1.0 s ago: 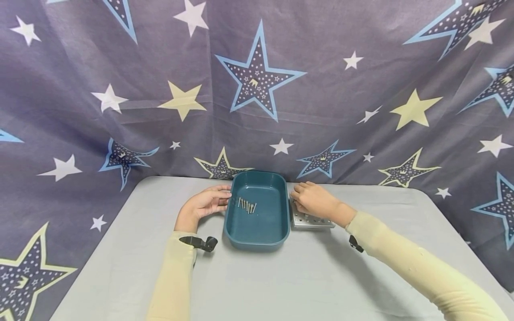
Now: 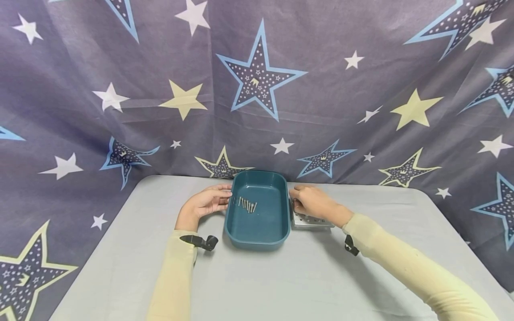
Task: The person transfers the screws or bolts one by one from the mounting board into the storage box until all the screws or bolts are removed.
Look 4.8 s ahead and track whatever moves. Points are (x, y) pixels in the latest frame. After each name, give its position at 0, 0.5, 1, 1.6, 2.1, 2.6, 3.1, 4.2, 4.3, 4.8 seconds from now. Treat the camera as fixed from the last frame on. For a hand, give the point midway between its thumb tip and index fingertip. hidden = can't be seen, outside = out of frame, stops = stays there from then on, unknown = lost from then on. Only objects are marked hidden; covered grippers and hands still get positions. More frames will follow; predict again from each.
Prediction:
right hand: (289, 203) (288, 202) (289, 201) (288, 201) (291, 201) (293, 200) (294, 201) (299, 190) (299, 188) (297, 182)

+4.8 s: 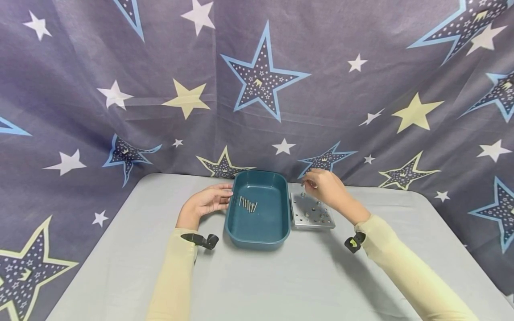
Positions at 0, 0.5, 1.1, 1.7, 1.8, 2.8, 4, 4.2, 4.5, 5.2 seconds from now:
small metal screw: (303, 185) (298, 177) (287, 176) (275, 179) (273, 180) (261, 196) (257, 207) stops
right hand: (298, 182) (292, 175) (282, 173) (276, 173) (273, 173) (258, 189) (253, 200) stops

